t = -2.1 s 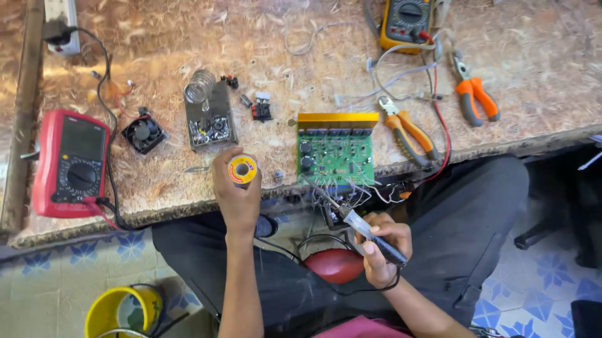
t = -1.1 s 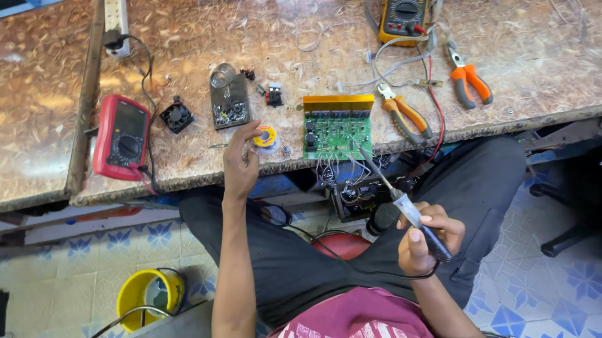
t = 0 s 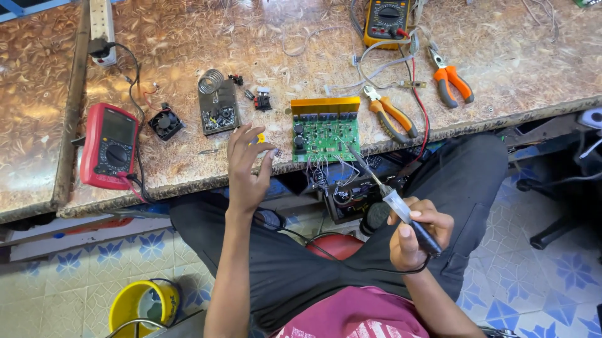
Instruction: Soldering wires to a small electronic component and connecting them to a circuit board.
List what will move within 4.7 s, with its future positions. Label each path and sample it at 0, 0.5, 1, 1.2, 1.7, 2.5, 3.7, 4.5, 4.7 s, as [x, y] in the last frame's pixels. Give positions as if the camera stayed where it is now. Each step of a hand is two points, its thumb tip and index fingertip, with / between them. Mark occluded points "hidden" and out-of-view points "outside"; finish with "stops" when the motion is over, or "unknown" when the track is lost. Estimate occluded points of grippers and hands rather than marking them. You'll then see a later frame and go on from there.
soldering iron: [397, 204] [397, 147] [361, 157] [369, 165] [341, 164] [338, 155] [329, 156] stops
small metal potentiometer: [276, 152] [241, 173] [239, 174] [241, 174] [244, 164] [270, 158] stops
left hand: [272, 150]/[274, 146] [225, 174]/[232, 169] [223, 171]/[234, 165] [225, 170]/[235, 165] [233, 165]/[237, 160] [264, 162]/[264, 159] stops
right hand: [403, 224]/[414, 220] [412, 174]/[423, 159] [373, 170]/[388, 165] [380, 180]/[390, 173] [352, 174]/[368, 166] [350, 155]/[362, 151] [340, 161]/[348, 155] [339, 166]/[344, 161] [339, 166]/[344, 160]

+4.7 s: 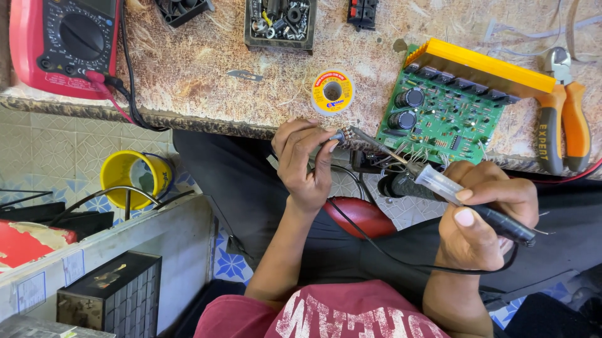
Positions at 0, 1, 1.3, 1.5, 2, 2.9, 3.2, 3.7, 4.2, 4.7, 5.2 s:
soldering iron: [440, 184] [438, 184] [437, 184] [438, 184] [436, 184] [437, 184] [439, 184] [459, 195] [456, 195] [454, 207] outside
small metal potentiometer: [343, 136] [343, 134] [343, 136] [343, 135] [343, 135] [343, 135] [342, 136] [336, 144] [332, 146] [329, 147] [333, 153]
left hand: [332, 144]/[331, 134] [332, 143]/[331, 134] [332, 143]/[331, 134] [333, 144]/[331, 135] [333, 143]/[332, 134] [332, 143]/[332, 135] [331, 145]/[332, 135] [318, 147]/[322, 139] [312, 148]/[320, 141] [315, 152]/[314, 142] [321, 162]/[318, 147]
right hand: [462, 213]/[470, 200] [460, 215]/[467, 203] [460, 215]/[465, 205] [460, 215]/[467, 204] [460, 215]/[467, 204] [459, 215]/[467, 204] [462, 217]/[470, 204] [482, 228]/[498, 216] [480, 229]/[496, 215] [467, 242]/[476, 228] outside

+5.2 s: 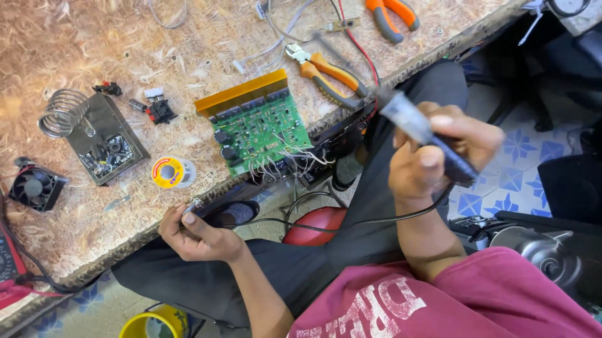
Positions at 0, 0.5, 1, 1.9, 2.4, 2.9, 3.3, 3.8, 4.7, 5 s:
soldering iron: [404, 115] [450, 48] [401, 74] [325, 123] [331, 114] [333, 106] [333, 105] [357, 122] [346, 177] [358, 207]
small metal potentiometer: [194, 205] [193, 206] [190, 216] [287, 186] [297, 178] [298, 200] [304, 211] [295, 214] [278, 224] [287, 234]
long white two-core wire: [306, 156] [306, 156] [306, 156] [309, 158] [312, 166] [302, 171] [306, 175] [298, 174] [306, 178] [314, 180]
left hand: [183, 217]/[184, 208] [185, 218]/[184, 209] [182, 232]/[182, 221] [272, 186]/[290, 176] [285, 177]/[303, 170] [289, 198]/[305, 190] [298, 208]/[312, 201] [285, 217]/[298, 207] [271, 222]/[283, 218] [281, 234]/[288, 227]
right hand: [430, 157]/[444, 127] [432, 74]/[424, 75] [385, 108]/[385, 89] [311, 159]/[316, 152] [311, 156]/[323, 139] [315, 144]/[327, 129] [313, 143]/[325, 126] [327, 157]/[347, 146] [313, 209]/[334, 201] [316, 245]/[329, 224]

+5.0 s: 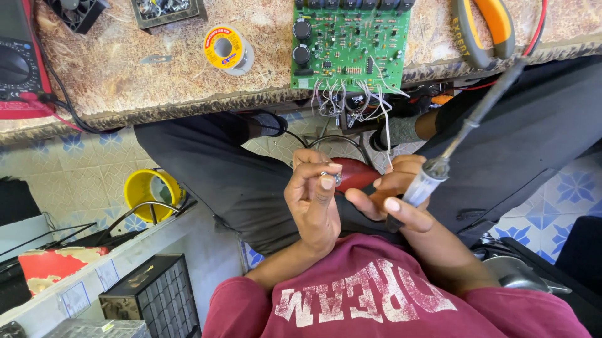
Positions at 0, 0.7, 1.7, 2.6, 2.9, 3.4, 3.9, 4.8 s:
soldering iron: [423, 185] [405, 182] [408, 178] [473, 185] [480, 181] [484, 169] [434, 167] [425, 166]
small metal potentiometer: [333, 177] [346, 176] [361, 166] [360, 180] [367, 172] [379, 184] [373, 193] [351, 200]
left hand: [328, 175]/[337, 170] [337, 178]/[347, 169] [352, 173]/[356, 161] [348, 184]/[356, 172] [356, 176]/[365, 167] [373, 190]/[368, 177] [371, 202]/[365, 188] [347, 211]/[344, 193]
right hand: [355, 201]/[380, 187] [351, 196]/[355, 179] [357, 176]/[369, 189] [393, 192]/[430, 197] [411, 192]/[446, 205] [418, 184]/[450, 190] [385, 179]/[408, 188] [381, 177]/[397, 188]

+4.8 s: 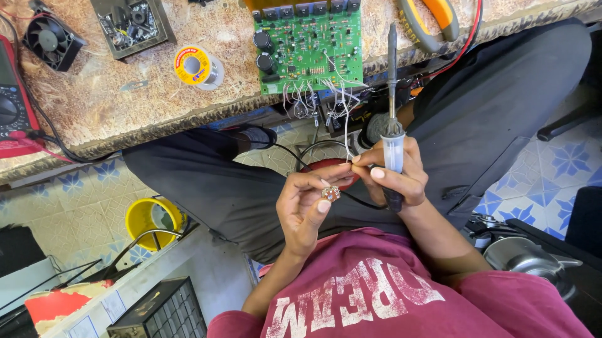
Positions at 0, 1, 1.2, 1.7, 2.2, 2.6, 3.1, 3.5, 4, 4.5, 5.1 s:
soldering iron: [393, 152] [358, 182] [360, 173] [351, 175] [392, 168] [389, 153] [362, 131] [365, 131] [375, 129] [368, 171] [365, 161]
small metal potentiometer: [330, 193] [326, 188] [330, 184] [325, 185] [317, 181] [318, 184] [323, 186] [321, 179] [316, 180] [324, 180] [328, 178]
left hand: [326, 204]/[325, 189] [323, 192]/[321, 180] [326, 193]/[322, 176] [323, 190]/[315, 175] [314, 189]/[310, 176] [313, 193]/[311, 178] [318, 196]/[315, 179] [315, 190]/[314, 171] [311, 190]/[308, 172] [320, 188]/[316, 175] [326, 181]/[323, 169]
right hand: [355, 169]/[370, 176] [332, 191]/[338, 205] [333, 194]/[341, 196] [329, 193]/[333, 197] [349, 190]/[367, 192] [349, 174]/[364, 176] [341, 159]/[343, 157] [341, 155]/[346, 154] [343, 155]/[354, 152] [334, 183]/[350, 188] [334, 185]/[345, 187]

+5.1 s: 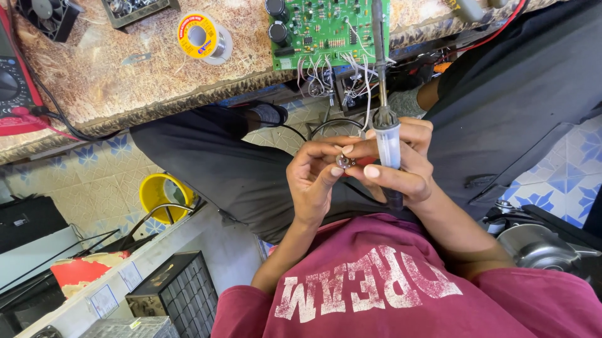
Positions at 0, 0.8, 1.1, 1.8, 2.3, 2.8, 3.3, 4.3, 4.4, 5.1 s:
soldering iron: [388, 145] [437, 154] [473, 172] [519, 183] [503, 184] [456, 125] [385, 104] [393, 108] [407, 108] [455, 165]
long white two-core wire: [368, 99] [369, 99] [374, 96] [375, 97] [374, 98] [374, 98] [372, 76] [374, 92] [374, 96] [374, 98]
left hand: [342, 164]/[339, 151] [338, 169]/[336, 162] [348, 164]/[346, 160] [350, 163]/[347, 157] [350, 166]/[347, 158] [344, 162]/[342, 158] [330, 166]/[331, 159] [332, 167]/[329, 156] [331, 168]/[327, 157] [337, 165]/[336, 158]
right hand: [351, 170]/[364, 173] [385, 189]/[406, 185] [455, 224]/[476, 201] [574, 220]/[551, 185] [566, 213]/[534, 182] [451, 157]/[459, 141] [371, 130]/[374, 121] [371, 131]/[381, 124] [384, 134]/[396, 124] [442, 187]/[423, 176]

